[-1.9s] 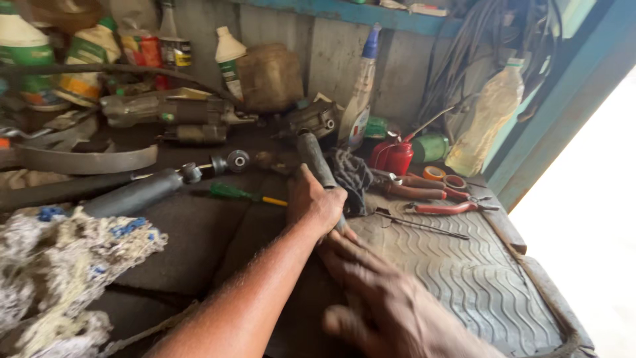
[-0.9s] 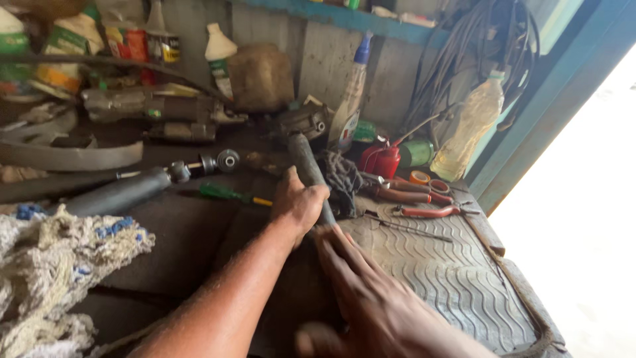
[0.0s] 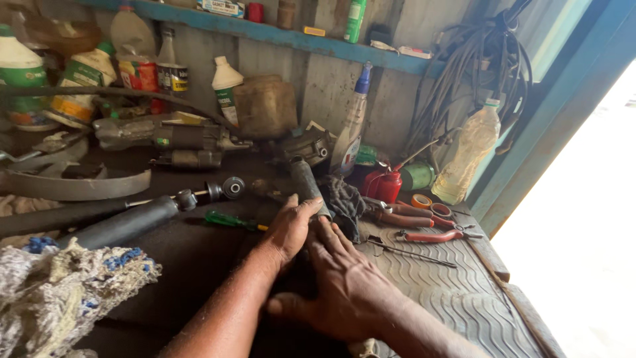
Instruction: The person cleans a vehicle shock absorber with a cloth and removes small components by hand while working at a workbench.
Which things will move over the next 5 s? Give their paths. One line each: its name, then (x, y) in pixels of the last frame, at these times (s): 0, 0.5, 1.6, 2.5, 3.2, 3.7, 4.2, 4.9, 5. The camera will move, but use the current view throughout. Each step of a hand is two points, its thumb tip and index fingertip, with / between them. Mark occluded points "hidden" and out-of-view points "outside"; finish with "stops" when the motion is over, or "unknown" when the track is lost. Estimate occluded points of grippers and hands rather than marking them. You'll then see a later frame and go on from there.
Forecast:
worn grey shock absorber: (322, 221) (320, 224) (319, 225) (297, 226) (294, 220) (295, 230) stops
folded brown sandpaper piece: (322, 229) (325, 227) (327, 224) (295, 236) (292, 227) (319, 233) (311, 292) (302, 293) (316, 332)
left hand: (319, 197)/(312, 195) (320, 210)/(301, 194) (327, 201)/(314, 203) (287, 182)/(305, 210) (283, 179)/(304, 206) (290, 178)/(300, 200) (288, 182)/(294, 195) stops
right hand: (284, 312)/(310, 226) (293, 292)/(323, 217) (305, 280)/(327, 214) (295, 304)/(301, 232) (279, 282)/(307, 212) (285, 269)/(308, 227) (310, 328)/(328, 266) (307, 313)/(324, 277) (323, 311)/(333, 301)

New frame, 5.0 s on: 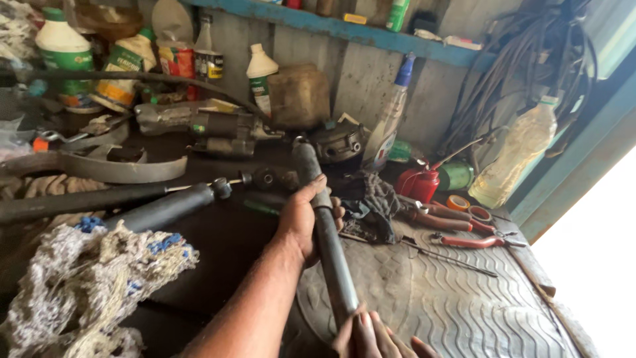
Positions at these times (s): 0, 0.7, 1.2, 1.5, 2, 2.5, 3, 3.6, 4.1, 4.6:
folded brown sandpaper piece: (348, 330) (358, 327) (329, 256) (347, 310) (335, 313) (420, 319) (439, 317) (434, 309) (436, 309) (426, 323)
left hand: (321, 176)/(326, 189) (298, 161)/(330, 185) (288, 165)/(325, 188) (296, 167)/(327, 185) (302, 170)/(323, 182) (300, 169)/(329, 185) (310, 169)/(336, 187) (312, 171)/(337, 187) (313, 170)/(336, 187) (304, 169)/(332, 184)
right hand: (354, 309)/(366, 301) (349, 316)/(366, 290) (321, 324)/(344, 252) (341, 334)/(361, 296) (331, 338)/(363, 287) (448, 328)/(433, 305) (469, 316)/(447, 292) (464, 316)/(445, 286) (482, 304)/(439, 287) (439, 327)/(431, 303)

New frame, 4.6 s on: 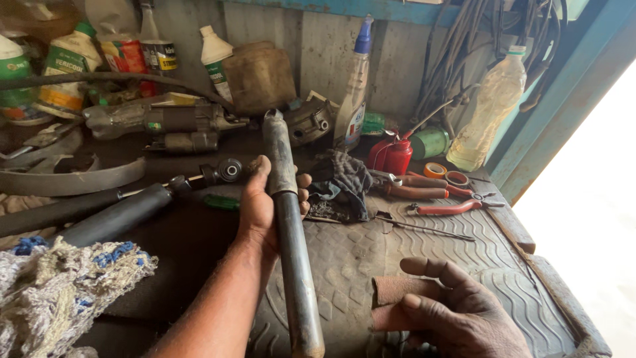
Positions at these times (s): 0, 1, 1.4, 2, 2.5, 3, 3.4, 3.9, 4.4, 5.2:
worn grey shock absorber: (288, 217) (321, 223) (318, 227) (321, 226) (323, 227) (325, 226) (326, 223) (322, 221) (322, 217) (338, 229)
folded brown sandpaper piece: (399, 296) (407, 281) (336, 334) (328, 343) (323, 328) (323, 351) (326, 343) (321, 343) (312, 346) (331, 353)
left hand: (258, 155)/(292, 168) (314, 170)/(326, 186) (330, 180)/(325, 186) (334, 189)/(330, 193) (337, 189)/(333, 192) (340, 188)/(336, 193) (343, 188)/(336, 193) (341, 188)/(336, 193) (340, 180)/(338, 186) (359, 211)/(341, 193)
right hand: (410, 299)/(405, 276) (407, 291)/(398, 278) (361, 357)/(340, 337) outside/(326, 339) outside/(326, 339) outside/(303, 342) outside/(312, 335) outside/(322, 333) outside/(310, 345) outside/(323, 354)

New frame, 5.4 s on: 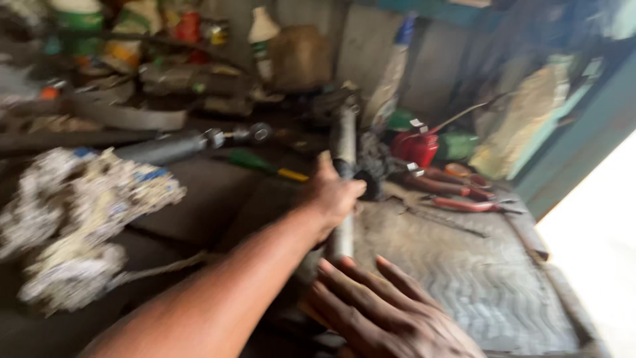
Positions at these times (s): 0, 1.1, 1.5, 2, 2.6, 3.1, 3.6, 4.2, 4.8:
worn grey shock absorber: (345, 197) (327, 201) (326, 201) (323, 200) (324, 200) (320, 196) stops
folded brown sandpaper piece: (318, 303) (295, 303) (297, 315) (286, 311) (417, 232) (379, 283) (321, 292) (334, 275) (320, 284)
left hand: (360, 185)/(328, 152) (344, 184)/(316, 155) (343, 185)/(321, 159) (340, 186)/(310, 154) (340, 186)/(312, 153) (334, 178)/(319, 164) stops
right hand: (338, 338)/(314, 286) (327, 349)/(296, 292) (334, 352)/(294, 308) (326, 352)/(282, 312) (433, 226)/(421, 207) (386, 297)/(378, 278) (345, 295)/(322, 278) (344, 284)/(325, 271) (341, 293)/(315, 279)

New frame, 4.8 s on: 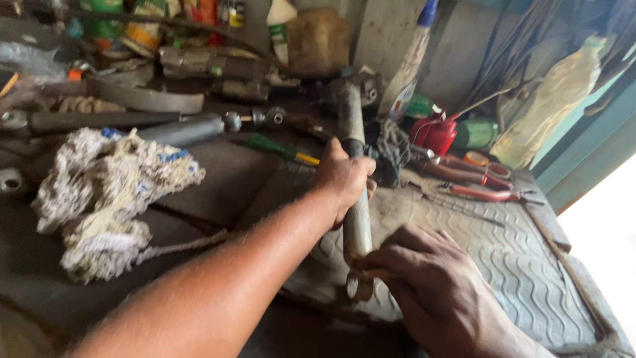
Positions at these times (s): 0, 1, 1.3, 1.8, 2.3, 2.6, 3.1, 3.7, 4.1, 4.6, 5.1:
worn grey shock absorber: (356, 181) (358, 182) (358, 178) (355, 180) (355, 182) (358, 181) (357, 180) (354, 182) (353, 180) (356, 181) (336, 175)
folded brown sandpaper piece: (364, 271) (363, 302) (374, 308) (372, 286) (367, 275) (368, 277) (381, 309) (375, 319) (372, 307) (370, 273) (435, 226)
left hand: (371, 164)/(355, 149) (370, 161)/(355, 150) (370, 161)/(355, 146) (373, 163)/(357, 151) (371, 163)/(355, 151) (372, 162)/(356, 147) (371, 162)/(354, 147) (371, 164)/(356, 151) (366, 162)/(351, 148) (373, 160)/(357, 149) (350, 160)/(326, 142)
right hand: (385, 281)/(359, 264) (387, 322)/(359, 291) (391, 325)/(362, 293) (397, 296)/(367, 281) (401, 288)/(363, 268) (395, 285)/(363, 272) (386, 323)/(363, 292) (389, 334)/(362, 300) (380, 313)/(355, 292) (402, 288)/(369, 270) (435, 229)/(428, 220)

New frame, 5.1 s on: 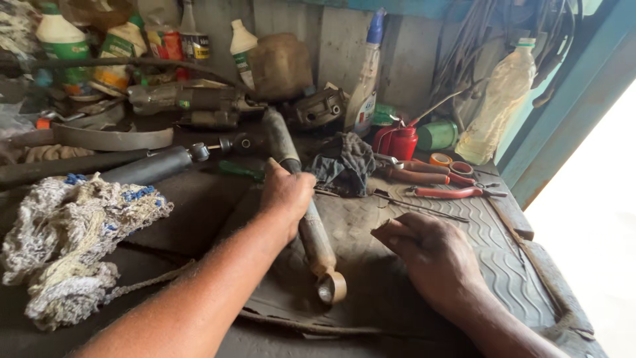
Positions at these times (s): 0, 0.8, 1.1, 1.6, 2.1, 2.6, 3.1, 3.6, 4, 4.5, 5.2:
worn grey shock absorber: (299, 193) (295, 193) (301, 206) (189, 256) (189, 251) (192, 241) (193, 248) (196, 245) (197, 249) (192, 250) (191, 249)
folded brown sandpaper piece: (388, 233) (404, 212) (412, 204) (436, 193) (415, 201) (383, 210) (374, 216) (397, 197) (361, 221) (354, 226) (341, 223)
left hand: (309, 178)/(287, 163) (284, 228)/(316, 213) (314, 248)/(344, 224) (324, 275)/(298, 239) (332, 243)/(310, 227) (339, 251)/(318, 219) (335, 250)/(320, 222) (335, 251)/(320, 220) (335, 253)/(314, 226) (330, 259)/(313, 227) (311, 223)/(311, 218)
right hand: (387, 236)/(383, 227) (406, 223)/(405, 220) (413, 214)/(405, 210) (431, 204)/(423, 200) (415, 211)/(410, 207) (381, 222)/(382, 214) (371, 227)/(368, 215) (388, 207)/(384, 205) (363, 233)/(355, 220) (356, 225)/(358, 225) (335, 215)/(350, 216)

